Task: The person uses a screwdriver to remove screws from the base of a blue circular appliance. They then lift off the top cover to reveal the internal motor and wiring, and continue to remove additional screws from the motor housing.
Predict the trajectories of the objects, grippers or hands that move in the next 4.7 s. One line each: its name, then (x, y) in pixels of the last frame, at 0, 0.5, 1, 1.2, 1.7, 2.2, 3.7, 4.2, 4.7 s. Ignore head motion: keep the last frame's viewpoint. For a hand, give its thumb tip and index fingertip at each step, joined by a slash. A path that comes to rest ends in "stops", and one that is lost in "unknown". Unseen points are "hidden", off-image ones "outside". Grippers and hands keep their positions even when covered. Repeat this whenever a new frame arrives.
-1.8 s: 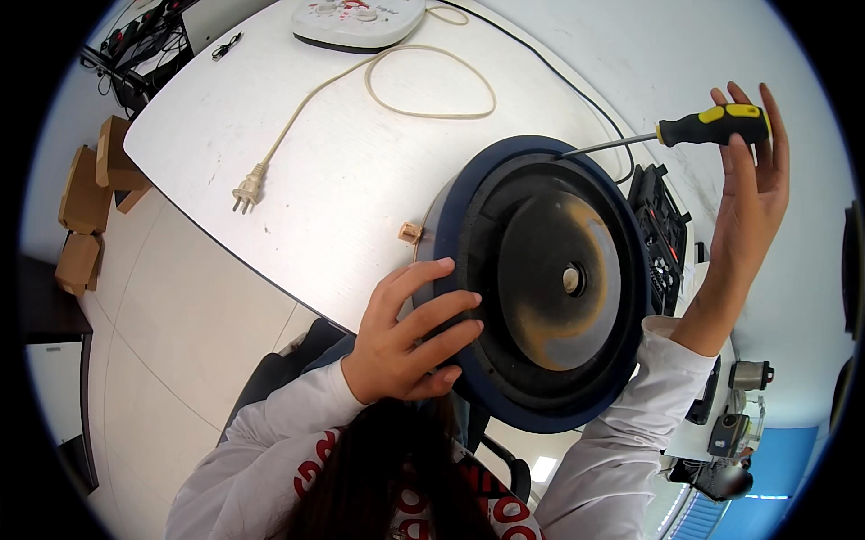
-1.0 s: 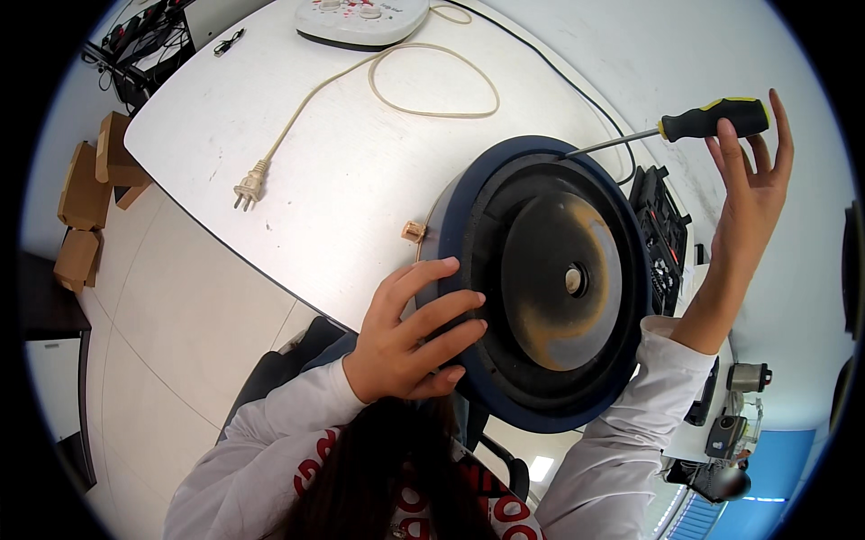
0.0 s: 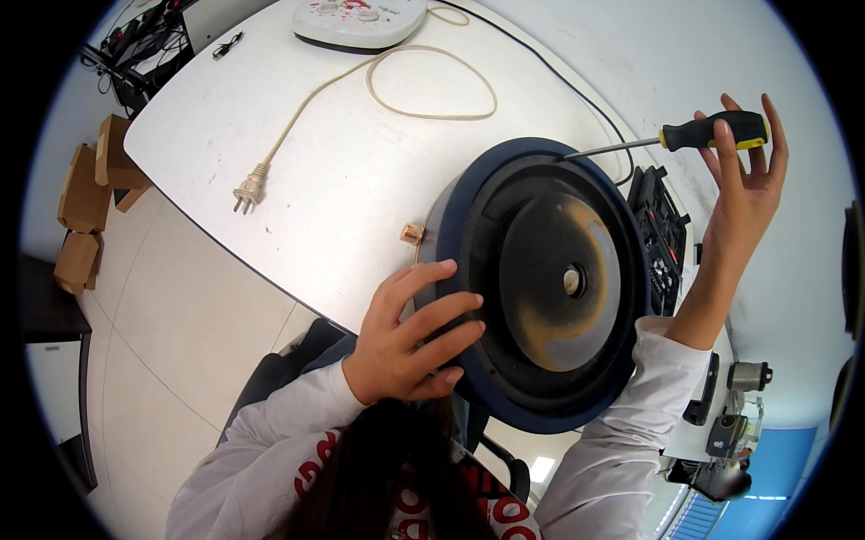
black and yellow screwdriver: (681, 136) (689, 139) (693, 141) (693, 142) (712, 152) (606, 163) (657, 315) (653, 306) (664, 317)
right hand: (718, 117)/(754, 100) (730, 126)/(754, 114) (735, 132)/(759, 119) (737, 132)/(760, 119) (756, 143)/(781, 132) (584, 165)/(595, 146) (643, 311)/(650, 311) (636, 303)/(645, 301) (649, 310)/(663, 302)

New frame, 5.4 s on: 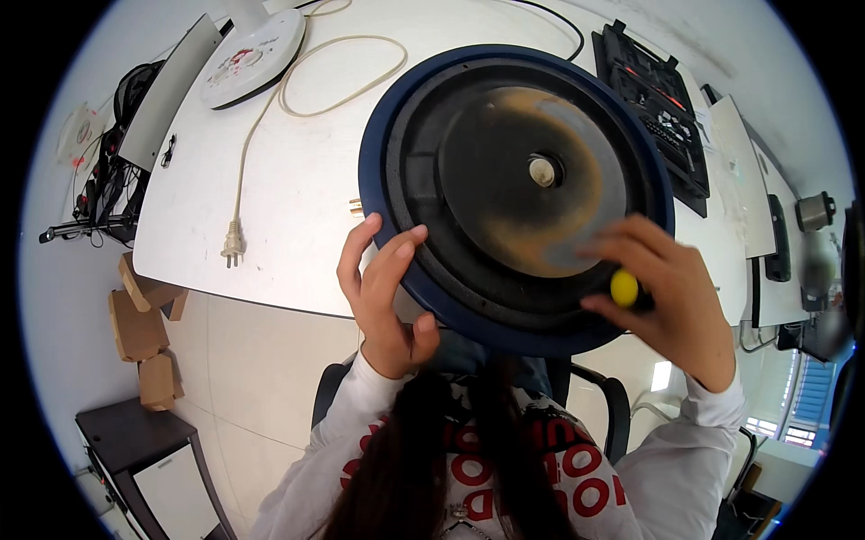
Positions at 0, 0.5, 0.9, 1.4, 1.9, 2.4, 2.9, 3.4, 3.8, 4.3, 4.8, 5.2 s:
black and yellow screwdriver: (626, 289) (579, 243) (583, 243) (575, 245) (567, 229) (583, 331) (572, 331) (581, 306) (585, 297) (586, 312) (616, 318) (638, 302)
blue round appliance housing: (516, 200) (515, 203) (516, 202) (516, 201) (515, 200) (511, 202) (514, 203) (515, 203) (517, 201) (517, 203) (529, 218) (529, 218)
black round heating plate with wiring: (524, 186) (525, 188) (524, 187) (524, 185) (524, 185) (519, 188) (522, 189) (524, 188) (526, 187) (526, 188) (537, 185) (545, 176)
left hand: (432, 305)/(409, 239) (431, 306)/(421, 243) (432, 302)/(424, 244) (432, 302)/(426, 243) (433, 304)/(427, 244) (435, 303)/(417, 239) (435, 298)/(422, 219) (436, 295)/(398, 205) (436, 296)/(409, 203) (436, 296)/(409, 204) (431, 258)/(437, 189) (448, 239)/(424, 193)
right hand: (594, 308)/(589, 252) (569, 285)/(557, 183) (567, 287)/(553, 177) (561, 279)/(558, 182) (565, 272)/(555, 181) (544, 355)/(542, 302) (540, 360)/(540, 303) (540, 352)/(538, 296) (546, 341)/(539, 292) (551, 334)/(545, 300) (573, 326)/(579, 303) (583, 325)/(587, 286)

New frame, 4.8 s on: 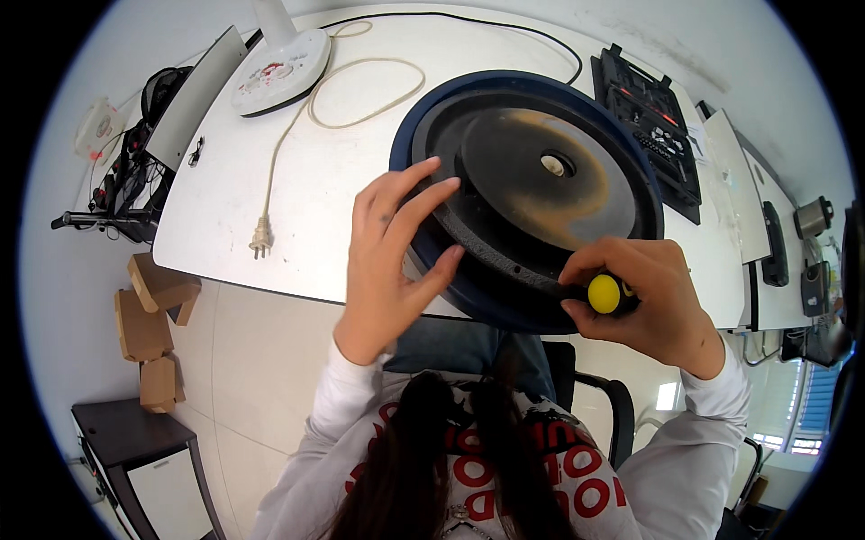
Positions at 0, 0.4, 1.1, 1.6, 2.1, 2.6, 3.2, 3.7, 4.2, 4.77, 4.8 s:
black and yellow screwdriver: (610, 294) (627, 276) (606, 190) (618, 173) (628, 167) (642, 126) (653, 94) (658, 105) (684, 114) hidden hidden
black round heating plate with wiring: (538, 184) (544, 177) (541, 178) (545, 173) (550, 168) (555, 141) (565, 118) (564, 129) (577, 115) (612, 108) (615, 112)
left hand: (447, 250)/(455, 186) (463, 230)/(443, 190) (458, 210)/(445, 177) (461, 199)/(447, 169) (475, 198)/(456, 153) (461, 138)/(486, 65) (473, 114)/(492, 72) (479, 121)/(502, 81) (472, 103)/(500, 53) (526, 46)/(545, 26) (530, 43)/(551, 25)
right hand: (573, 305)/(576, 280) (581, 301)/(582, 262) (589, 242)/(565, 156) (595, 229)/(563, 148) (605, 226)/(566, 144) (624, 186)/(573, 112) (625, 158)/(581, 87) (637, 175)/(583, 95) (656, 180)/(614, 89) (668, 158)/(646, 89) (673, 157)/(650, 89)

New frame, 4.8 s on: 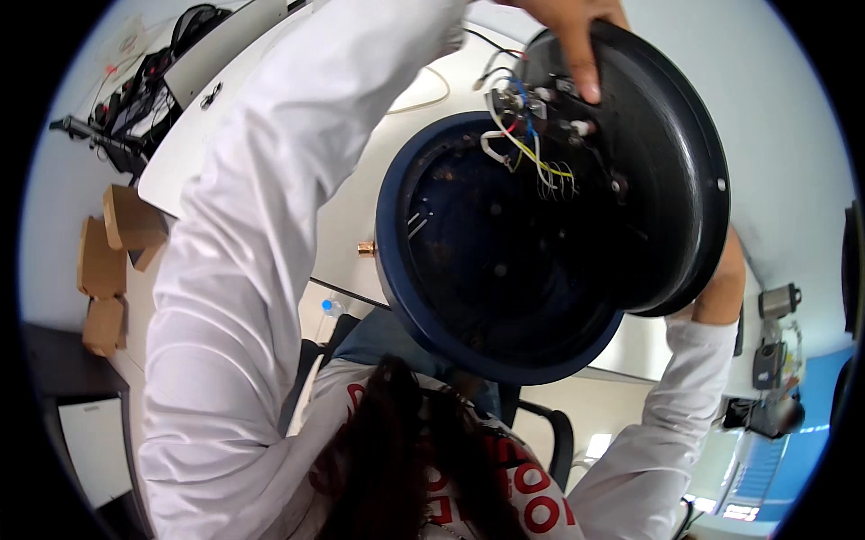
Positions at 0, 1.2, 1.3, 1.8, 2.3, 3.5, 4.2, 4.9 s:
black and yellow screwdriver: hidden (683, 325) (682, 328) (680, 346) (719, 304) (620, 377) (596, 385) (581, 395)
black round heating plate with wiring: (622, 169) (637, 177) (637, 180) (644, 197) (652, 205) (618, 237) (598, 247) (608, 260)
left hand: (576, 94)/(595, 83) (642, 116)/(648, 111) (639, 115)/(646, 109) (644, 124)/(653, 123) (636, 100)/(643, 92) (663, 126)/(646, 137) (651, 98)/(628, 99) (511, 231)/(505, 243)
right hand: (662, 216)/(657, 157) (678, 280)/(679, 268) (675, 281)/(677, 274) (673, 299)/(684, 277) (709, 273)/(702, 246) (729, 263)/(718, 248) (706, 291)/(703, 270) (710, 295)/(707, 272)

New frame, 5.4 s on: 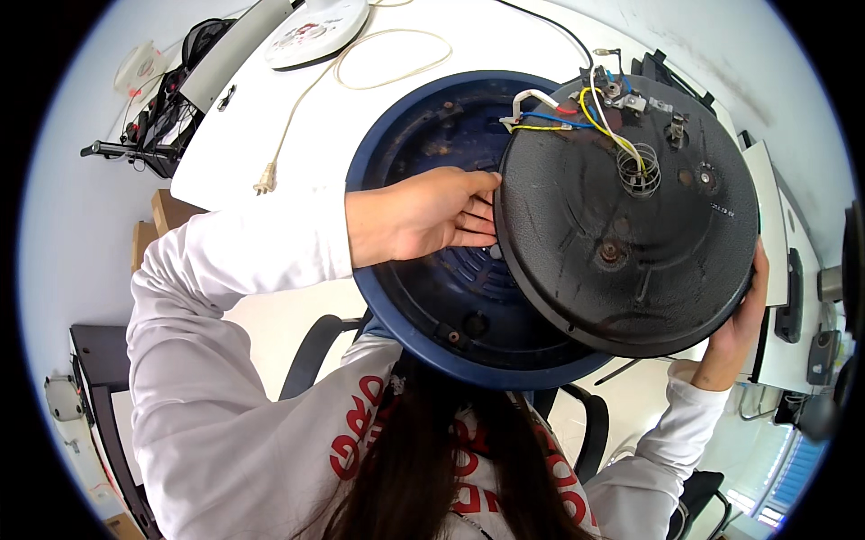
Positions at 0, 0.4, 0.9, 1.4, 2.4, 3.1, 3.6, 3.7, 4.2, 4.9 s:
black and yellow screwdriver: (622, 369) (725, 323) (660, 386) (632, 400) (625, 401) (645, 397) (628, 405) (641, 363) (649, 379) (684, 307)
blue round appliance housing: (489, 232) (489, 232) (489, 232) (489, 232) (489, 232) (515, 222) (510, 223) (511, 222) (507, 211) (499, 186)
black round heating plate with wiring: (626, 213) (607, 230) (558, 254) (536, 247) (532, 233) (524, 236) (522, 233) (523, 231) (522, 215) (515, 188)
left hand: (500, 177)/(513, 205) (497, 163)/(508, 200) (456, 162)/(464, 183) (456, 134)/(448, 138) (406, 106)/(423, 60) (414, 144)/(423, 104) (421, 152)/(430, 124) (421, 151)/(431, 123) (416, 122)/(426, 103) (375, 169)/(376, 129)
right hand: (758, 246)/(744, 225) (740, 272)/(726, 257) (685, 333)/(676, 320) (646, 347)/(638, 351) (634, 337)/(618, 348) (615, 337)/(612, 364) (610, 340)/(607, 356) (610, 343)/(613, 353) (633, 305)/(631, 320) (649, 234)/(654, 239)

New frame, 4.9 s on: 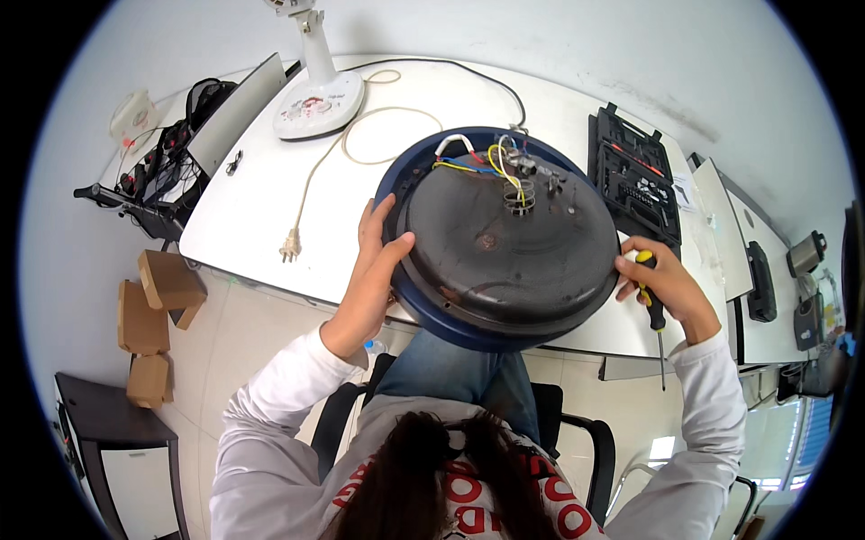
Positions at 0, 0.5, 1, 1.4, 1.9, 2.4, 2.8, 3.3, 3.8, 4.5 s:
black and yellow screwdriver: (654, 308) (650, 281) (622, 204) (626, 191) (610, 157) (612, 152) (687, 131) (736, 212) (683, 195) (677, 247)
blue round appliance housing: (497, 240) (493, 240) (485, 224) (492, 228) (515, 245) (518, 243) (518, 242) (520, 248) (495, 255) (505, 255)
black round heating plate with wiring: (510, 240) (505, 235) (502, 214) (513, 220) (538, 232) stops
left hand: (404, 231)/(392, 199) (433, 306)/(385, 232) (465, 398)/(436, 308) (438, 325)/(384, 223) (492, 382)/(479, 337) (401, 343)/(402, 297) (376, 314)/(365, 271) (452, 330)/(425, 272) (394, 291)/(374, 288) (380, 284)/(358, 286)
right hand: (616, 259)/(621, 263) (615, 240)/(606, 202) (584, 168)/(571, 159) (584, 159)/(573, 152) (569, 143)/(558, 140) (570, 139)/(563, 133) (660, 83)/(650, 74) (781, 170)/(765, 156) (663, 189)/(666, 186) (639, 239)/(639, 239)

